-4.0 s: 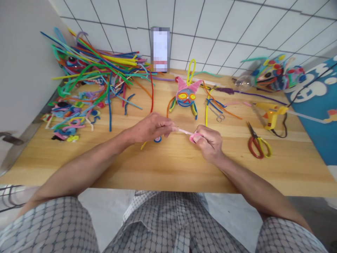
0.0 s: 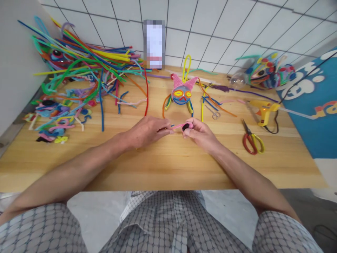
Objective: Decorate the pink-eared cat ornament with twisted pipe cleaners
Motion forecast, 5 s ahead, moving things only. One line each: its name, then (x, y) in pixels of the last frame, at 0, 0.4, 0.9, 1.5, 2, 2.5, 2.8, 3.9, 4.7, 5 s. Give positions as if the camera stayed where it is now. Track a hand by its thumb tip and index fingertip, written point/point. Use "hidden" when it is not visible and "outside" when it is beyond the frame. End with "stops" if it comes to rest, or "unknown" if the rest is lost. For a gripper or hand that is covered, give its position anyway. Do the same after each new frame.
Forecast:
pink pipe cleaner: (182, 126) (176, 128) (180, 117) (178, 120) (182, 112) (193, 121) (195, 124) (175, 106) (198, 108) (205, 88)
black pipe cleaner: (186, 127) (186, 132) (199, 115) (198, 123) (205, 111) (196, 116) (197, 121) (149, 147) stops
left hand: (172, 131)/(165, 134) (164, 126)/(158, 128) (166, 125)/(163, 127) (157, 118)/(155, 120) (160, 122)/(155, 125) (194, 122)/(189, 125) (190, 122)/(184, 128) (169, 104)/(170, 107) (179, 112)/(177, 117) (177, 103)/(177, 111)
right hand: (183, 131)/(184, 129) (183, 135)/(186, 135) (194, 119)/(195, 120) (196, 124)/(197, 124) (203, 114)/(207, 112) (195, 117)/(196, 116) (201, 121)/(198, 116) (197, 115)/(194, 115) (221, 93)/(217, 98) (231, 63)/(224, 71)

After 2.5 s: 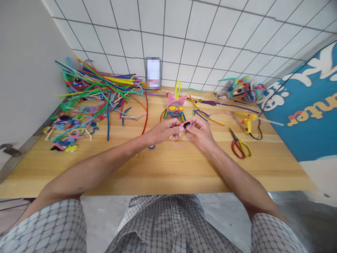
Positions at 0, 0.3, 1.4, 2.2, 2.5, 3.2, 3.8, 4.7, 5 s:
pink pipe cleaner: (182, 127) (183, 130) (169, 117) (187, 117) (191, 102) (158, 103) (138, 118) (132, 119) (132, 119)
black pipe cleaner: (187, 125) (188, 129) (148, 154) (148, 154) (148, 154) (148, 154) (149, 154) (171, 132) (168, 136)
left hand: (184, 129)/(181, 132) (181, 130)/(177, 135) (165, 116)/(165, 119) (173, 122)/(171, 126) (170, 115)/(171, 121) (144, 118)/(145, 125) (135, 116)/(130, 112) (170, 132)/(168, 132) (169, 137)/(165, 137)
right hand: (185, 125)/(186, 124) (190, 128)/(188, 125) (187, 124)/(185, 124) (203, 107)/(201, 111) (205, 87)/(202, 91) (170, 83)/(169, 87) (149, 158)/(147, 156) (174, 135)/(171, 135) (171, 136)/(171, 134)

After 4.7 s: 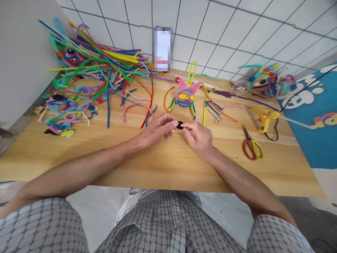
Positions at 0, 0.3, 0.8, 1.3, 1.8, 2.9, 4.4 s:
black pipe cleaner: (180, 125) (176, 129) (176, 131) (176, 129) (179, 127) (173, 127) (204, 136)
left hand: (178, 125)/(176, 125) (177, 131)/(172, 129) (179, 131)/(173, 133) (177, 128)/(175, 130) (175, 127)/(169, 129) (172, 119)/(158, 127) (204, 147)/(197, 149)
right hand: (182, 129)/(179, 128) (179, 130)/(179, 127) (179, 131)/(178, 129) (180, 132)/(179, 132) (185, 123)/(185, 120) (179, 134)/(186, 144) (205, 114)/(198, 122)

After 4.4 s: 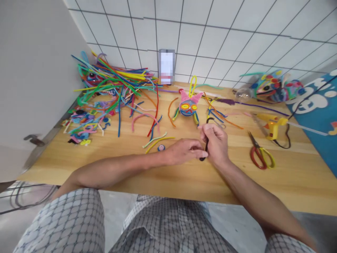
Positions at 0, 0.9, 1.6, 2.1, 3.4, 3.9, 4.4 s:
black pipe cleaner: (206, 144) (199, 142) (194, 143) (191, 143) (176, 153) (186, 141) (186, 141)
left hand: (206, 155)/(200, 157) (192, 156)/(188, 153) (192, 137)/(186, 148) (188, 146)/(184, 150) (191, 132)/(184, 142) (187, 141)/(179, 148) (183, 141)/(178, 148)
right hand: (205, 124)/(200, 131) (201, 125)/(195, 131) (199, 128)/(196, 137) (200, 124)/(197, 132) (189, 135)/(190, 138) (193, 143)/(194, 146) (192, 141)/(199, 147)

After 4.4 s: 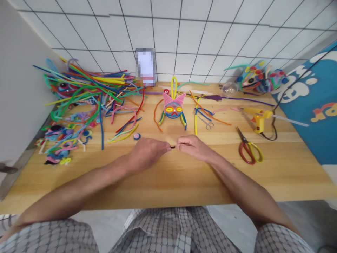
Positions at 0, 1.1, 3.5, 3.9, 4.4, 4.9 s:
black pipe cleaner: (173, 147) (152, 149) (124, 128) stops
pale pink pipe cleaner coil with black center: hidden hidden hidden (56, 132) (54, 115) (152, 129)
curled blue pipe cleaner: hidden hidden hidden hidden (59, 119) (154, 132)
left hand: (169, 148)/(166, 154) (137, 151)/(138, 152) (106, 108)/(103, 115) (62, 130)/(57, 131) (50, 118)/(50, 116) (153, 126)/(149, 128)
right hand: (177, 147)/(185, 152) (165, 148)/(173, 153) (178, 113)/(184, 101) (176, 114)/(181, 105) (177, 114)/(182, 104) (159, 132)/(159, 122)

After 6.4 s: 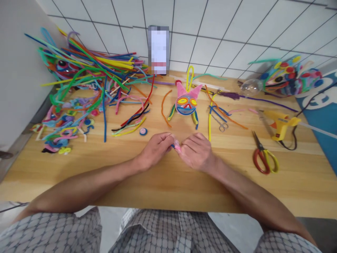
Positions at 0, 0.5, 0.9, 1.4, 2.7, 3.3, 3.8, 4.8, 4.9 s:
pale pink pipe cleaner coil with black center: (177, 147) (178, 152) (174, 152) (184, 147) (190, 151) (193, 149) (182, 161) (184, 156) (183, 150)
curled blue pipe cleaner: (173, 146) (173, 145) (174, 144) (174, 143) (144, 132) (100, 93) (76, 88) hidden hidden
left hand: (176, 135)/(169, 147) (176, 146)/(165, 157) (175, 145)/(165, 157) (170, 132)/(165, 150) (162, 120)/(149, 125) (107, 84)/(101, 89) (86, 86)/(78, 89) (180, 152)/(177, 156) (177, 150)/(175, 156)
right hand: (177, 147)/(182, 155) (174, 152)/(179, 155) (170, 152)/(178, 156) (181, 148)/(185, 156) (189, 143)/(187, 159) (191, 143)/(190, 158) (179, 157)/(188, 167) (184, 150)/(181, 163) (182, 151)/(180, 160)

